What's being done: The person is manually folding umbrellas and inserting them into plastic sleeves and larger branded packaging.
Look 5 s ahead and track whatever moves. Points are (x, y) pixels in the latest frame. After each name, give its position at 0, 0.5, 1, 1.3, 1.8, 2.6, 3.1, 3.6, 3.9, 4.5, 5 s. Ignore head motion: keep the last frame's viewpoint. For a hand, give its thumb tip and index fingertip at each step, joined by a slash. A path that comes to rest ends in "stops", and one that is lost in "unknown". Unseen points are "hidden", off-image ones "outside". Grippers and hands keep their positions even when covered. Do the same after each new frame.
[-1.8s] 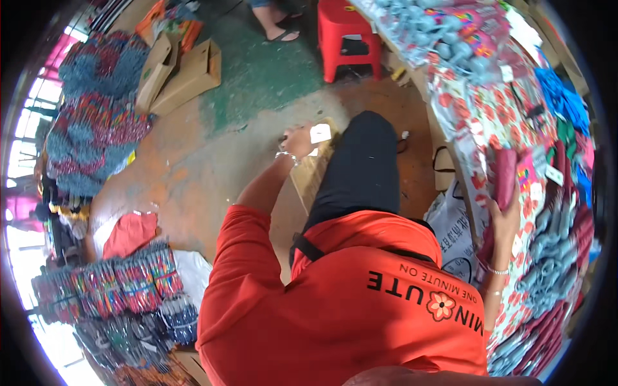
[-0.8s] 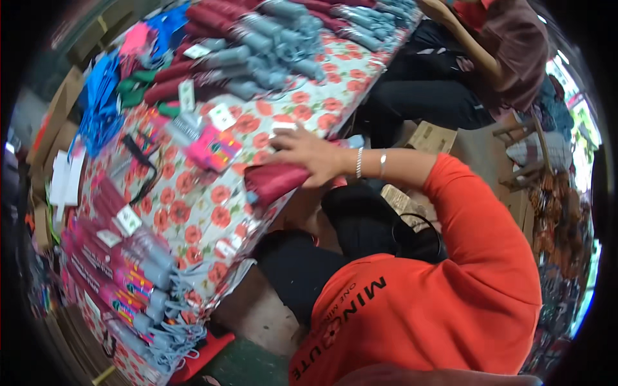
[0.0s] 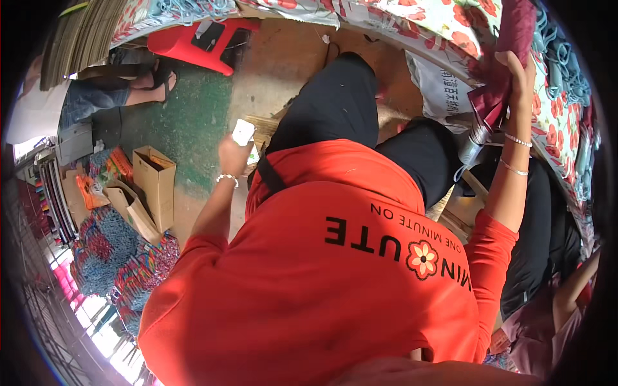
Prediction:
stack of white paper tags: (242, 132) (233, 123) (238, 66) (471, 99) (495, 241) (494, 241) (496, 246) (500, 236) (510, 240) (512, 243) (515, 247)
maroon folded umbrella with grey handle: (504, 72) (514, 86) (504, 94) (536, 255) (505, 303) (492, 324) (491, 308) (488, 281) (495, 282) (536, 109) (535, 69)
left hand: (251, 144)/(239, 141) (243, 137)/(236, 134) (243, 86)/(251, 68) (457, 119)/(466, 109) (492, 236)/(502, 233) (486, 227)/(506, 228) (487, 236)/(509, 236) (486, 226)/(511, 233) (497, 225)/(527, 234) unknown
right hand: (504, 53)/(502, 50) (518, 61)/(513, 58) (490, 107)/(504, 77) (510, 273)/(532, 261) (493, 300)/(505, 295) (484, 314)/(495, 314) (482, 304)/(493, 301) (477, 284)/(487, 275) (485, 288)/(496, 272) (522, 128)/(540, 79) (510, 52)/(513, 52)

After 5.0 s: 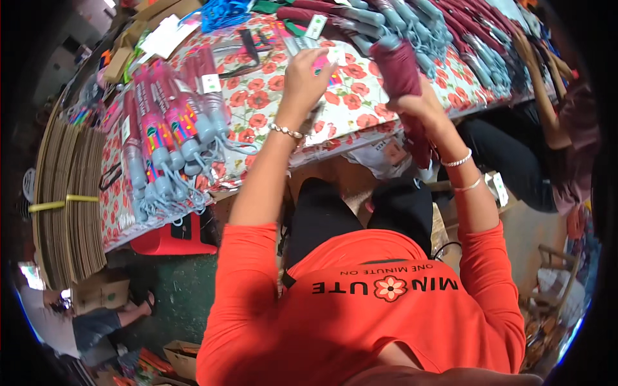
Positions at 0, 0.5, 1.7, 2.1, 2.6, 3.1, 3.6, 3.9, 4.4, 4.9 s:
maroon folded umbrella with grey handle: (408, 96) (447, 138) (449, 140) (415, 159) (416, 122) (389, 137) (375, 148) (382, 145) (385, 143) (379, 139)
clear plastic sleeve with pink print: (304, 50) (304, 50) (304, 50) (304, 50) (304, 50) (313, 69) (309, 73) (308, 72) (314, 70) (315, 67)
left hand: (332, 62)/(329, 52) (393, 231)/(397, 228) (431, 258)/(426, 259) (410, 151)/(390, 99) (366, 51)/(366, 47) (332, 111)/(324, 107) (330, 114)/(326, 118) (333, 112)/(332, 116) (335, 110)/(334, 108) (346, 107)/(342, 103)
right hand: (389, 107)/(390, 102) (440, 87)/(430, 92) (440, 153)/(438, 142) (408, 183)/(406, 173) (403, 134)/(404, 123) (378, 146)/(372, 124) (362, 153)/(346, 115) (368, 150)/(359, 120) (365, 144)/(367, 132) (365, 142)/(372, 129)

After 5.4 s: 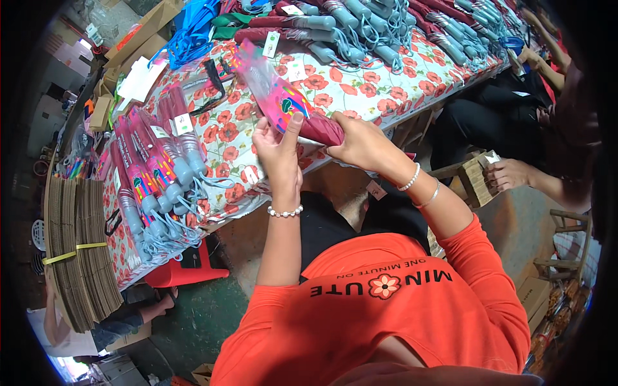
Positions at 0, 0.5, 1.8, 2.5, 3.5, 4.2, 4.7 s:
maroon folded umbrella with grey handle: (348, 140) (343, 142) (343, 143) (297, 158) (300, 178) (309, 157) (297, 153)
clear plastic sleeve with pink print: (266, 87) (249, 77) (278, 109) (241, 133) (251, 150) (262, 130) (247, 124)
left hand: (293, 117)/(274, 111) (296, 127)/(292, 111) (334, 149)/(335, 123) (239, 117)/(241, 106) (257, 145)/(252, 116) (290, 149)/(292, 129) (269, 126)/(277, 105)
right hand: (335, 150)/(340, 129) (332, 156)/(330, 139) (333, 164)/(330, 158) (362, 205)/(343, 159) (325, 183)/(317, 153) (321, 175)/(320, 147) (333, 195)/(320, 156)

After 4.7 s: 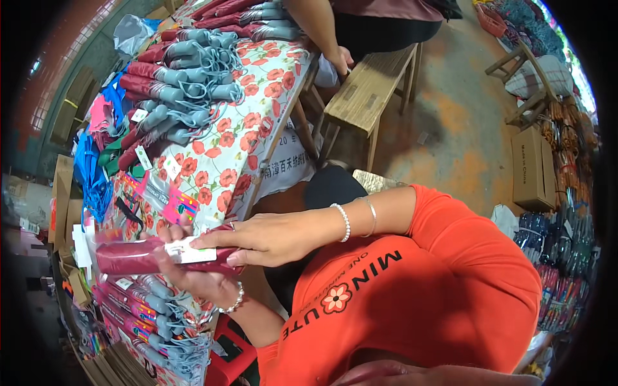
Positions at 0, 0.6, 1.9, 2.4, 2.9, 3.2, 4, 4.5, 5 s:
maroon folded umbrella with grey handle: (193, 254) (157, 248) (167, 244) (159, 248) (167, 243) (170, 234) (132, 221) (167, 238) (154, 241)
clear plastic sleeve with pink print: (154, 256) (112, 252) (121, 255) (110, 262) (119, 250) (125, 241) (110, 225) (150, 242) (148, 243)
left hand: (164, 249)/(159, 230) (179, 244)/(172, 223) (163, 231)/(156, 217) (147, 246)/(137, 218) (149, 246)/(146, 198) (193, 215)/(191, 196) (203, 217)/(178, 191) (115, 251)/(121, 226) (153, 229)/(152, 204)
right hand: (240, 264)/(210, 243) (273, 255)/(259, 251) (279, 236)/(251, 216) (229, 242)/(204, 216) (230, 236)/(209, 214) (226, 234)/(205, 200) (242, 233)/(233, 227) (261, 213)/(239, 189) (245, 210)/(224, 189)

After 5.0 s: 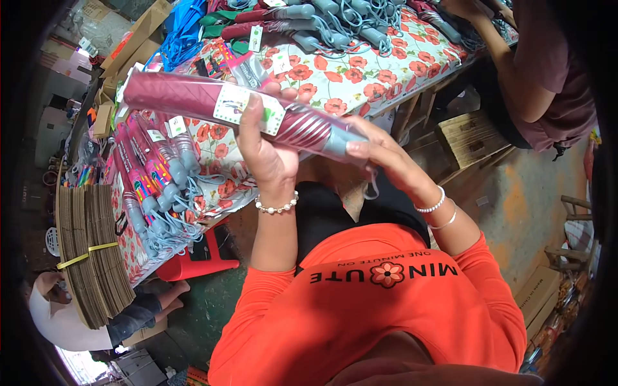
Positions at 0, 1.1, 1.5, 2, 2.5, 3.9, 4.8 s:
maroon folded umbrella with grey handle: (249, 111) (226, 115) (225, 112) (153, 138) (169, 141) (166, 111) (202, 97)
clear plastic sleeve with pink print: (241, 108) (219, 112) (217, 110) (149, 135) (167, 137) (164, 109) (198, 95)
maroon folded umbrella with grey handle: hidden hidden hidden hidden hidden (302, 6) (291, 17)
clear plastic sleeve with pink print: (247, 69) (247, 69) (247, 69) (247, 69) (247, 69) (247, 79) (247, 83)
left hand: (251, 100)/(262, 79) (211, 85)/(219, 72) (220, 85)/(234, 72) (188, 126)/(175, 119) (175, 123)/(169, 123) (270, 94)/(268, 86) (220, 92)/(205, 94)
right hand: (351, 147)/(336, 115) (352, 137)/(337, 123) (327, 143)/(308, 112) (309, 127)/(288, 115) (363, 317)/(351, 307) (305, 2)/outside (318, 24)/(315, 8)

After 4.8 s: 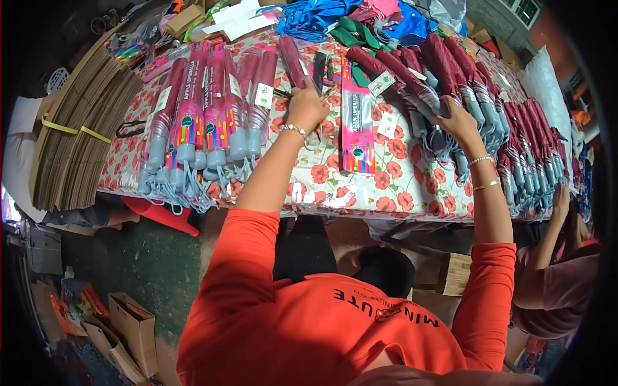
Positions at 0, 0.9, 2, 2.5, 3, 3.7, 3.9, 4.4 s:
maroon folded umbrella with grey handle: (302, 89) (280, 97) stops
clear plastic sleeve with pink print: (300, 84) (281, 93) stops
maroon folded umbrella with grey handle: (423, 94) (409, 123) (447, 260) (408, 255) (398, 240) (396, 242) (394, 243) (392, 238)
clear plastic sleeve with pink print: (356, 118) (356, 118) (356, 118) (364, 138) (364, 143) (378, 152) (384, 156) (378, 159)
left hand: (319, 99)/(303, 87) (311, 96)/(318, 79) (391, 195)/(395, 167) (369, 185)/(365, 180) (365, 192)/(364, 193) (381, 199)/(384, 197) (379, 198)/(381, 196) (371, 183)/(365, 173)
right hand: (436, 118)/(443, 102) (462, 209)/(455, 178) (432, 266)/(437, 249) (397, 259)/(402, 237) (385, 240)/(384, 209) (386, 240)/(394, 229) (383, 241)/(393, 225) (382, 237)/(394, 220)

